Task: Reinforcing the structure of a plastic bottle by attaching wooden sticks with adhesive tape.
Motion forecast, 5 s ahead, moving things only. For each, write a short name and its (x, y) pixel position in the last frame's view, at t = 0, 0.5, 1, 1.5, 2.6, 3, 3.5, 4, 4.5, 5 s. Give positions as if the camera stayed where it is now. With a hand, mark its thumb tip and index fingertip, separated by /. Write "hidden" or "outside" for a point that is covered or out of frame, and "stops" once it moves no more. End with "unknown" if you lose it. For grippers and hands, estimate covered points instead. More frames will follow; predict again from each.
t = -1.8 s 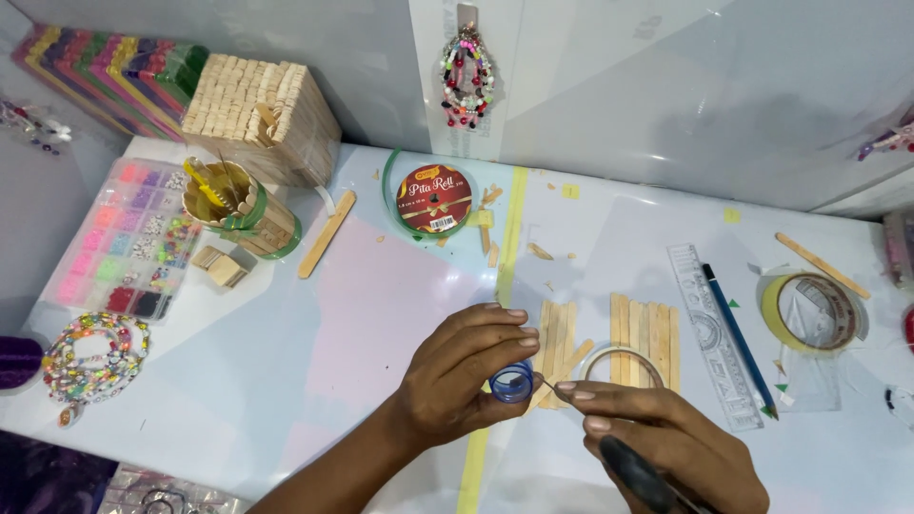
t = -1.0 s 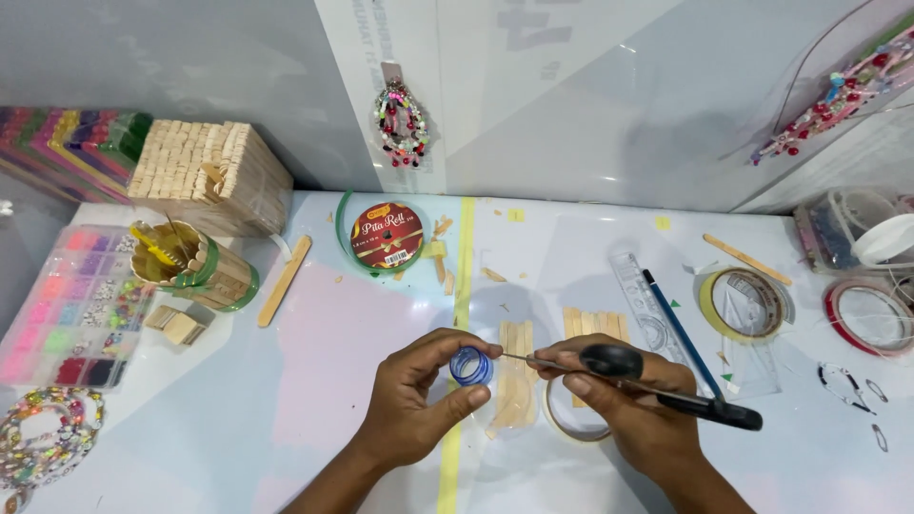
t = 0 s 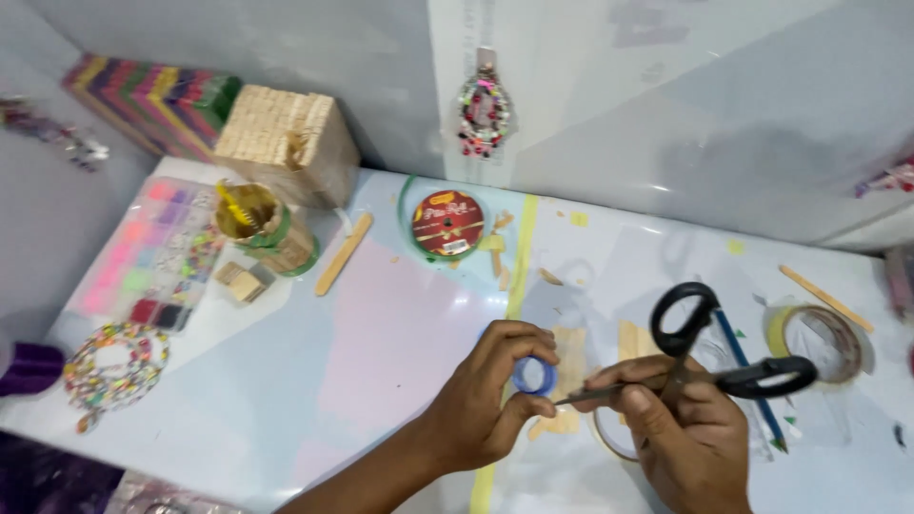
clear plastic bottle with blue neck ring: (531, 377) (527, 323) (522, 299) (522, 265) (475, 268) (478, 261) (514, 301) (518, 307) (526, 305) (525, 300)
black-handled scissors: (674, 377) (665, 364) (609, 371) (621, 342) (620, 276) (651, 377) (599, 419) (600, 416) (609, 421) (593, 412)
left hand: (553, 397)/(551, 358) (539, 372)/(508, 342) (488, 324)/(472, 295) (480, 296)/(509, 284) (500, 300)/(500, 273) (498, 306)/(500, 245) (524, 349)/(537, 285) (523, 352)/(537, 289) (531, 360)/(548, 304) (532, 350)/(545, 306)
right hand: (633, 394)/(623, 378) (620, 366)/(619, 360) (626, 374)/(592, 349) (634, 332)/(607, 313) (621, 273)/(614, 242) (620, 322)/(602, 329) (570, 396)/(566, 361) (560, 397)/(561, 363) (569, 400)/(558, 369) (556, 388)/(554, 355)

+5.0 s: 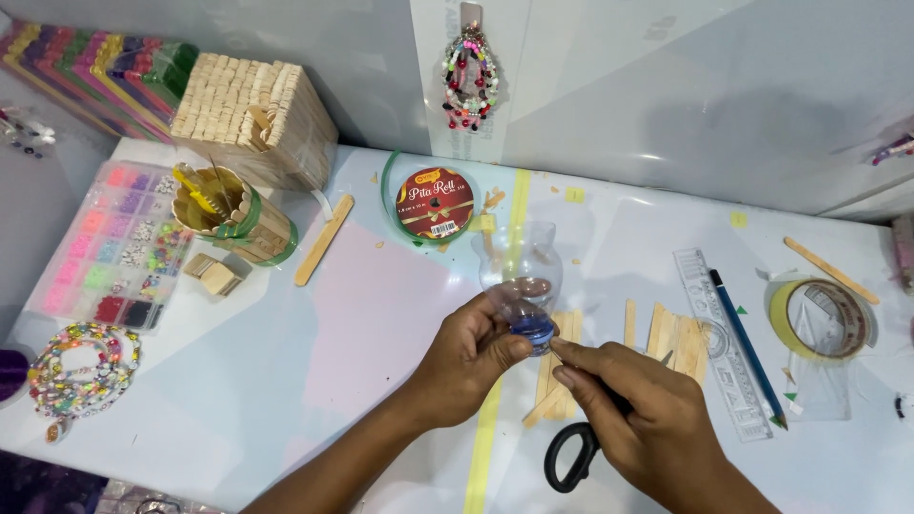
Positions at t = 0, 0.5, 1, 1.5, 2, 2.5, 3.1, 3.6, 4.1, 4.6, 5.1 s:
clear plastic bottle with blue neck ring: (523, 286) (514, 290) (518, 293) (516, 294) (509, 289) (518, 293) (529, 289) (535, 291) (541, 297) stops
black-handled scissors: (598, 405) (606, 398) (610, 394) (601, 394) (590, 386) (608, 392) (607, 390) (615, 398) (618, 404) (618, 411) (631, 410)
left hand: (531, 341)/(544, 291) (520, 329)/(531, 277) (521, 328)/(527, 276) (524, 330)/(526, 279) (524, 323)/(513, 278) (530, 334)/(521, 281) (526, 317)/(544, 287) (532, 336)/(542, 274) (541, 350)/(542, 276) (532, 334)/(545, 285) (537, 345)/(534, 301)
right hand: (558, 380)/(555, 346) (565, 374)/(552, 337) (567, 370)/(552, 339) (562, 370)/(549, 339) (559, 363)/(548, 330) (568, 373)/(551, 347) (567, 364)/(553, 348) (573, 370)/(555, 360) (576, 381)/(565, 376) (576, 384)/(557, 358) (579, 380)/(560, 372)

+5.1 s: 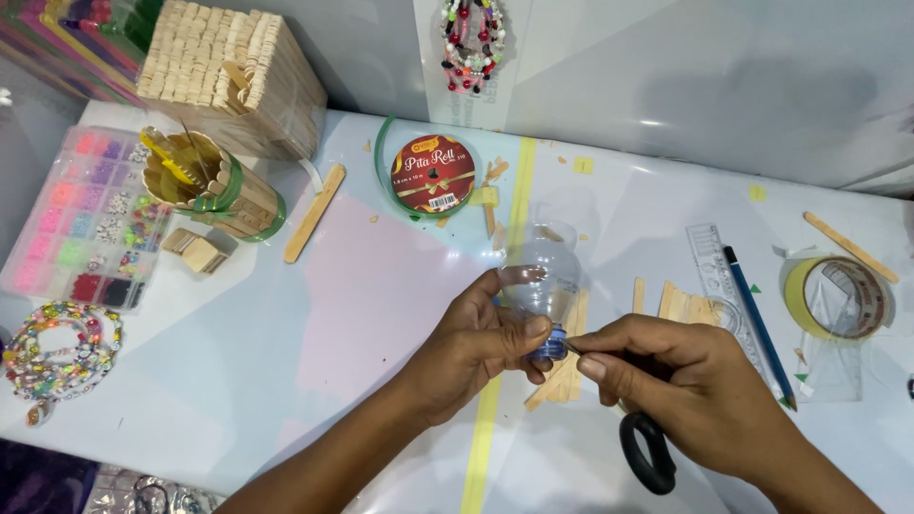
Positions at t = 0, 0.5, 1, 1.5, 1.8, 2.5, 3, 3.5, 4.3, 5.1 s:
clear plastic bottle with blue neck ring: (543, 284) (543, 282) (542, 272) (538, 272) (532, 274) (508, 287) (520, 291) (534, 292) (537, 358) (528, 362)
black-handled scissors: (643, 400) (634, 395) (615, 378) (628, 376) (630, 374) (595, 368) (587, 372) (636, 399) (634, 427) (618, 438)
left hand: (543, 330)/(540, 282) (544, 319)/(536, 283) (529, 287)/(520, 268) (527, 290)/(531, 272) (529, 291)/(539, 296) (527, 292)/(525, 269) (529, 301)/(532, 261) (530, 341)/(524, 257) (581, 394)/(561, 344) (562, 403)/(555, 348)
right hand: (587, 368)/(567, 358) (586, 364)/(566, 352) (567, 353)/(551, 339) (576, 341)/(558, 331) (574, 335)/(556, 331) (549, 354)/(552, 310) (526, 352)/(554, 304) (577, 348)/(580, 322) (570, 354)/(579, 372) (561, 365)/(577, 385)

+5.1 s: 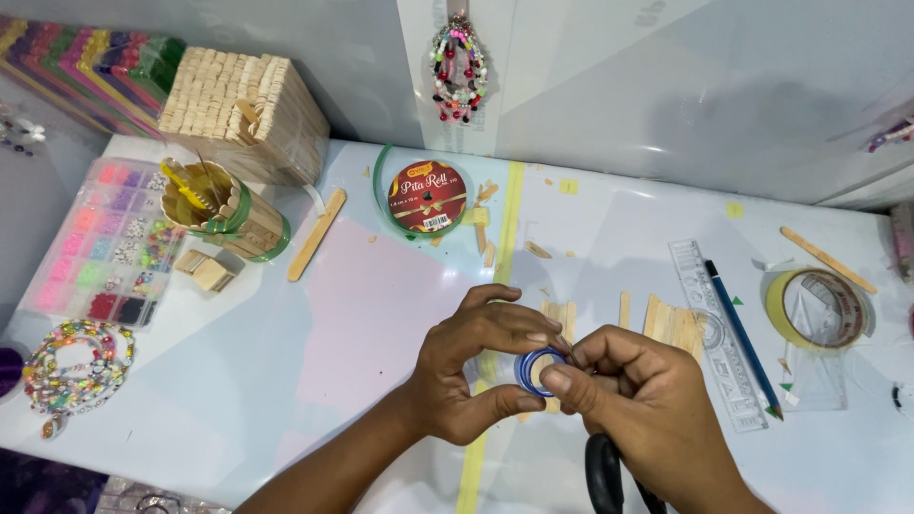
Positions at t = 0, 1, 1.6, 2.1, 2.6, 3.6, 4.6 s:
clear plastic bottle with blue neck ring: (517, 367) (502, 368) (495, 391) (494, 393) (500, 400) (511, 402) (518, 387)
black-handled scissors: (604, 440) (614, 400) (636, 379) (626, 381) (628, 386) (627, 400) (624, 418)
left hand: (546, 402)/(537, 350) (542, 395)/(542, 351) (516, 424)/(532, 389) (519, 424)/(529, 392) (521, 433)/(531, 400) (513, 417)/(511, 400) (536, 403)/(523, 386)
right hand: (549, 371)/(566, 390) (593, 345)/(586, 342) (553, 401)/(546, 395) (550, 402)/(539, 398) (570, 396)/(563, 410) (557, 407)/(529, 402) (564, 393)/(548, 388)

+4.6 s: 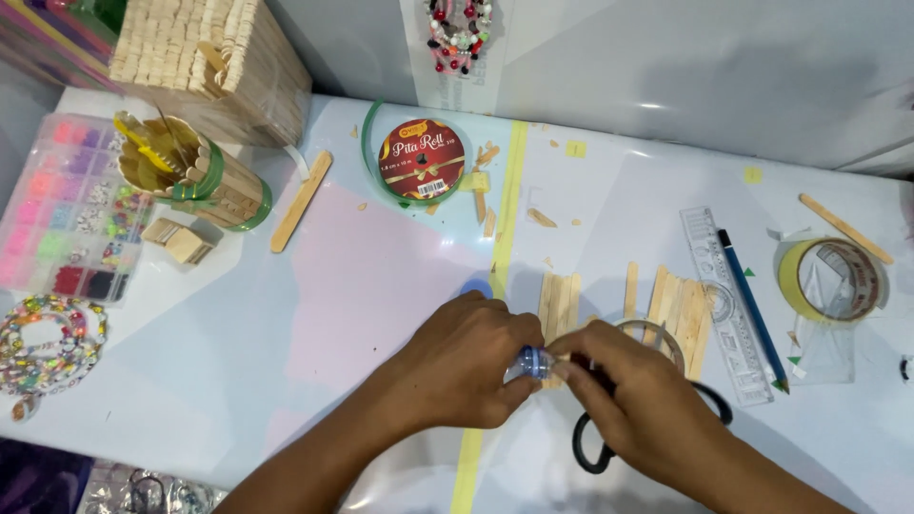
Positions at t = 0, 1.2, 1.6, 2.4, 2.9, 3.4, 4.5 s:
clear plastic bottle with blue neck ring: (517, 364) (512, 328) (508, 328) (507, 323) (505, 320) (507, 318) (512, 320)
black-handled scissors: (628, 395) (603, 404) (597, 395) (602, 377) (614, 366) (595, 369) (648, 305)
left hand: (537, 381)/(523, 362) (546, 334)/(530, 298) (538, 332)/(527, 299) (534, 324)/(527, 291) (532, 322)/(522, 285) (535, 319)/(521, 283) (549, 343)/(520, 314)
right hand: (565, 370)/(549, 364) (567, 364)/(560, 357) (561, 359)/(553, 353) (555, 339)/(552, 345) (556, 332)/(556, 338) (548, 329)/(543, 336) (611, 261)/(589, 255)

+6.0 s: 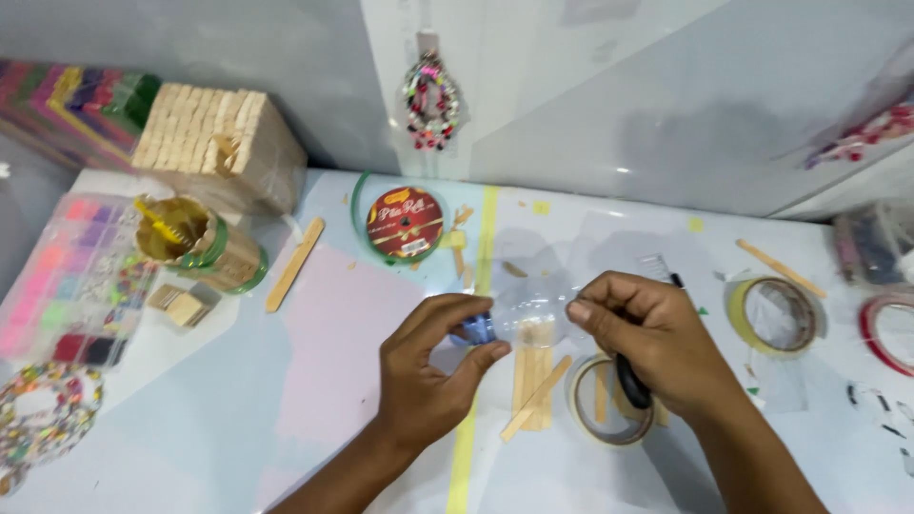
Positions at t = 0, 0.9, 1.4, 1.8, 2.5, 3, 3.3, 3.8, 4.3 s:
clear plastic bottle with blue neck ring: (526, 314) (578, 398) (556, 371) (586, 386) (492, 271) stops
black-handled scissors: (626, 350) (589, 329) (565, 295) (586, 280) (653, 239) (665, 238) (661, 240) (693, 266) (693, 266)
left hand: (507, 344)/(489, 304) (519, 382)/(546, 349) (500, 370)/(526, 333) (522, 385)/(541, 340) (479, 324)/(487, 292) (470, 319)/(488, 293) stops
right hand: (573, 308)/(579, 326) (653, 245)/(632, 276) (573, 298)/(554, 311) (569, 259)/(533, 290) (642, 247)/(647, 270) (659, 252)/(671, 249) (669, 244)/(676, 240) (829, 113)/(862, 111) (896, 83)/(897, 95)

